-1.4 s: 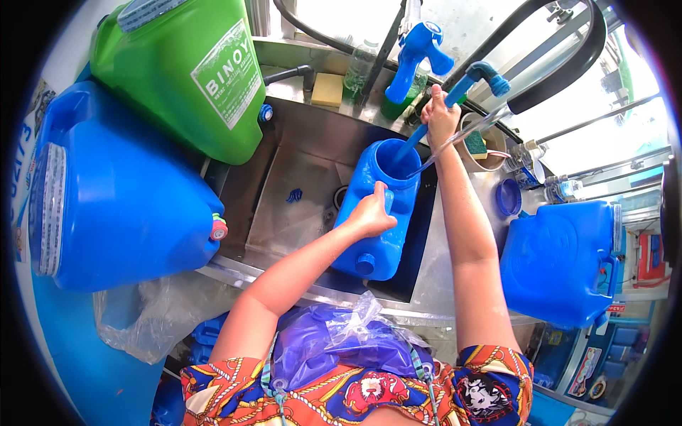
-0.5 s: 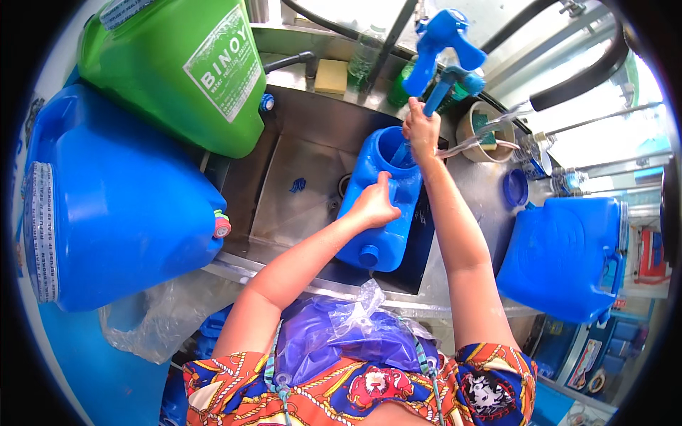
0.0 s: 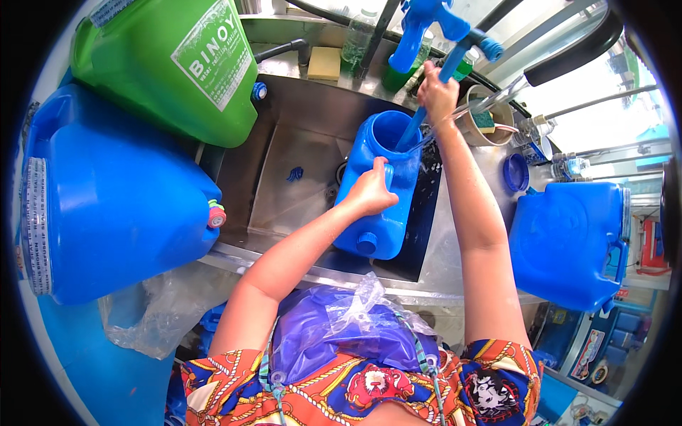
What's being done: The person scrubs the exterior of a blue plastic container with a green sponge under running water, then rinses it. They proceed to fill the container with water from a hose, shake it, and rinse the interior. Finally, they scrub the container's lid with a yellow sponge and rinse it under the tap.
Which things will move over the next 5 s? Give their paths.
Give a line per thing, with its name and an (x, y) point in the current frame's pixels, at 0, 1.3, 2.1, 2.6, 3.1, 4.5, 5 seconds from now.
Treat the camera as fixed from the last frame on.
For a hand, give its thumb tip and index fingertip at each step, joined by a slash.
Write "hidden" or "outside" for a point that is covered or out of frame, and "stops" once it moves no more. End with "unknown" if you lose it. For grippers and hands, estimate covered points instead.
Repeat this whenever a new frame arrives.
blue open-mouthed water container: (377, 187) (382, 187) (385, 195) (384, 195) (384, 196) (375, 204) (380, 201)
long blue brush with orange bristles: (422, 114) (428, 115) (470, 127) (505, 131) (476, 136) (436, 134) (448, 127)
left hand: (389, 195)/(382, 160) (399, 195)/(390, 162) (433, 196)/(430, 170) (430, 195)/(426, 172) (430, 197)/(425, 175) (409, 214)/(410, 191) (409, 213)/(410, 191)
right hand: (422, 67)/(426, 84) (442, 66)/(441, 82) (529, 74)/(521, 80) (601, 94)/(583, 112) (560, 89)/(549, 102) (434, 101)/(434, 115) (453, 99)/(449, 110)

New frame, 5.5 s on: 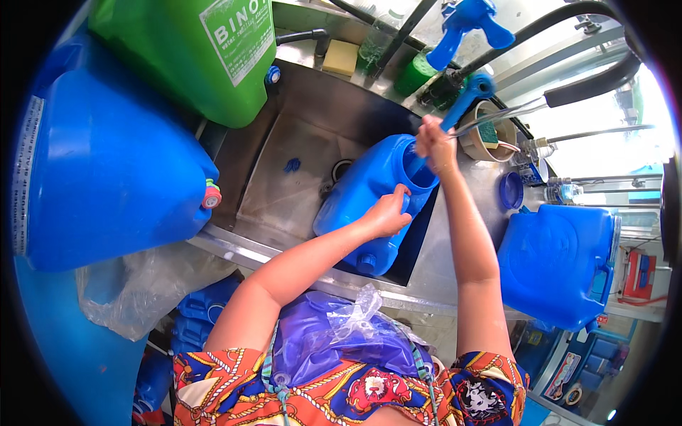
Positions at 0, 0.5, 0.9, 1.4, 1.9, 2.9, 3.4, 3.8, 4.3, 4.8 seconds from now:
blue open-mouthed water container: (375, 202) (378, 201) (376, 201) (377, 202) (377, 200) (379, 204) (395, 199) (410, 189) (364, 164) (357, 175)
long blue brush with orange bristles: (433, 142) (442, 140) (433, 130) (499, 161) (575, 179) (309, 104) stops
left hand: (405, 217)/(407, 195) (403, 216)/(404, 195) (403, 215)/(404, 194) (407, 212)/(404, 192) (409, 205)/(399, 185) (355, 190)/(360, 183) (324, 174)/(320, 178) (324, 123)/(324, 140) (391, 3)/(333, 38) (373, 30)/(327, 51)
right hand: (432, 109)/(435, 123) (444, 104)/(447, 123) (436, 99)/(436, 112) (549, 129)/(538, 145) unknown

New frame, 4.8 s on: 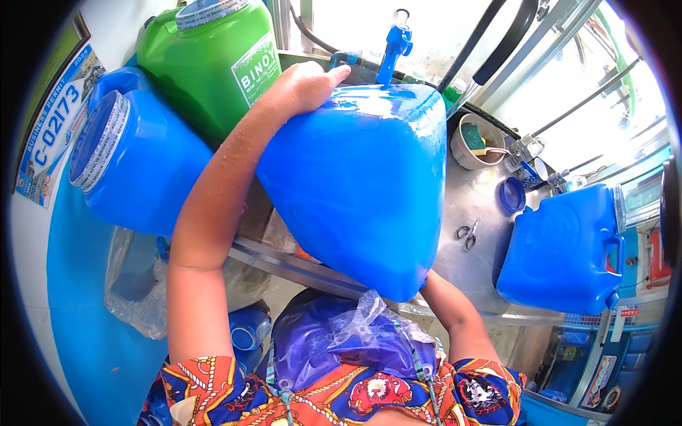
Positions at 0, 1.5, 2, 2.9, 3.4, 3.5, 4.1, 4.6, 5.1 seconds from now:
blue open-mouthed water container: (357, 186) (388, 206) (378, 198) (375, 202) (386, 201) (387, 204) (366, 162) (355, 190) (384, 174)
left hand: (347, 68)/(321, 90) (395, 200)/(375, 156) (383, 186)/(365, 147) (374, 190)/(366, 151) (365, 197)/(362, 175) (351, 193)/(349, 181) (295, 77)/(310, 90) (315, 91)/(309, 113) (299, 115)/(313, 119)
right hand: (368, 242)/(354, 243) (404, 138)/(402, 150) (399, 123)/(394, 131) (409, 139)/(413, 137) (415, 202)/(418, 191) (415, 206)/(419, 191) (449, 202)/(446, 196) (384, 252)/(372, 247) (464, 217)/(469, 196)

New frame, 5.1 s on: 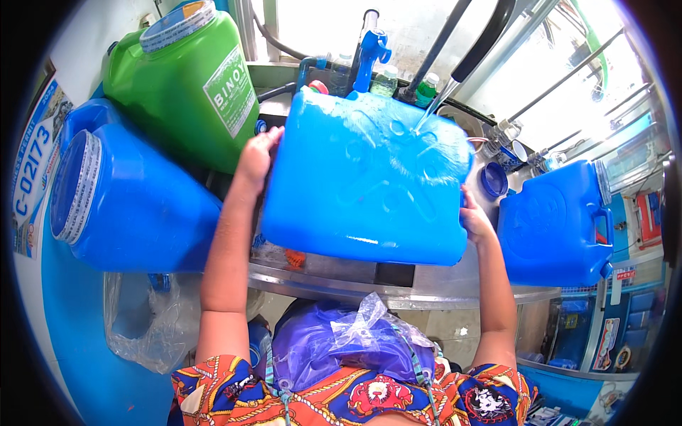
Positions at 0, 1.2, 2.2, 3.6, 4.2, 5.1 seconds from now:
blue open-mouthed water container: (367, 178) (390, 188) (368, 178) (373, 170) (393, 201) (499, 227)
left hand: (275, 129)/(289, 131) (282, 160)/(298, 155) (278, 191)/(296, 189) (260, 160)/(270, 155) (302, 197)/(321, 200) (393, 283)/(403, 224)
right hand: (450, 209)/(452, 187) (455, 208)/(462, 189) (434, 169)/(432, 150) (451, 187)/(452, 186) (444, 233)/(445, 215) (561, 183)/(571, 171)

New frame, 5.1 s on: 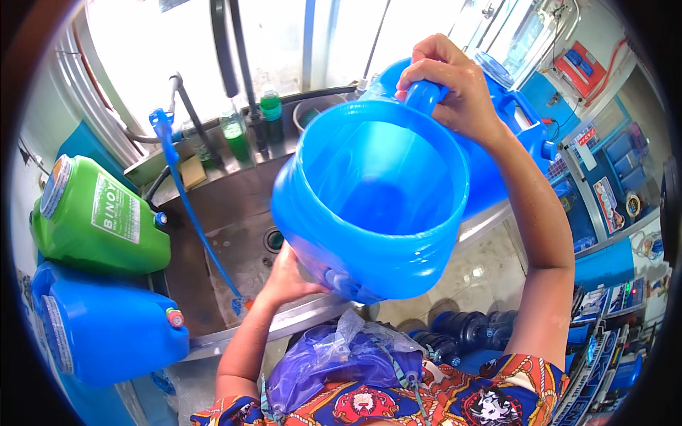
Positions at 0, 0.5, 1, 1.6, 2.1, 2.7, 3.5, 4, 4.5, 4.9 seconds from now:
blue open-mouthed water container: (371, 192) (437, 178) (487, 135) (493, 133) stops
blue water container with sealed lid: (501, 138) (507, 130) (552, 170) (539, 215) (255, 221) (259, 240) (241, 234) (229, 232) (209, 241) (204, 242)
dark blue round lid: (387, 135) (387, 135) (387, 135) (387, 135) (387, 135) (387, 135) (416, 135) (429, 132) stops
green and yellow sponges: (315, 122) (315, 122) (315, 122) (315, 122) (315, 122) (315, 122) (315, 122) (313, 123) (269, 156) (224, 231)
left hand: (327, 292)/(307, 235) (393, 286)/(363, 243) (465, 208)/(435, 171) (462, 198)/(457, 180) (192, 259)/(176, 241) (239, 247)/(237, 247) (214, 247)/(216, 251) (208, 229)/(212, 240) (205, 224)/(209, 234) (221, 237)/(201, 236)
right hand: (404, 104)/(400, 85) (507, 98)/(507, 68) (586, 168)/(589, 153) (601, 203)/(598, 177) (331, 208)/(303, 171) (334, 184)/(331, 180) (420, 151)/(431, 142) (325, 125)/(328, 114) (273, 151)/(274, 128) (231, 169)/(233, 169)

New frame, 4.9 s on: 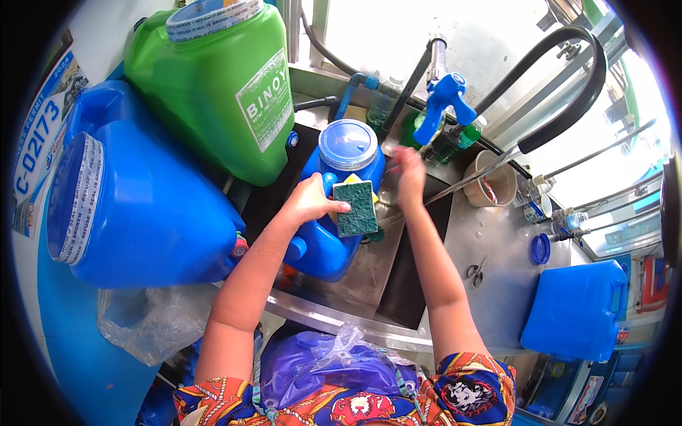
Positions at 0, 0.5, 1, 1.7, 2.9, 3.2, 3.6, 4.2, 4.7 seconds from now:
blue water container with sealed lid: (332, 204) (328, 201) (334, 199) (331, 200) (346, 195) (339, 192) (333, 197) (328, 200) (352, 215)
green and yellow sponges: (355, 207) (349, 208) (359, 199) (350, 206) (291, 177) (331, 232) (343, 256) (341, 195) (392, 171)
bottle of green dish soap: (413, 128) (399, 139) (397, 168) (418, 120) stops
left hand: (348, 209)/(321, 187) (339, 207)/(322, 193) (346, 196)/(333, 184) (335, 203)/(322, 189) (345, 182)/(331, 169) (319, 170)/(305, 171) (315, 166)/(301, 170) (326, 192)/(315, 191) (359, 198)/(342, 202)
right hand: (397, 155)/(396, 155) (406, 142)/(411, 123) (414, 161)/(403, 147) (367, 184)/(376, 175) (318, 206)/(311, 184) (323, 252)/(331, 233) (335, 257)/(351, 243) (328, 213)/(345, 190) (392, 191)/(392, 170)

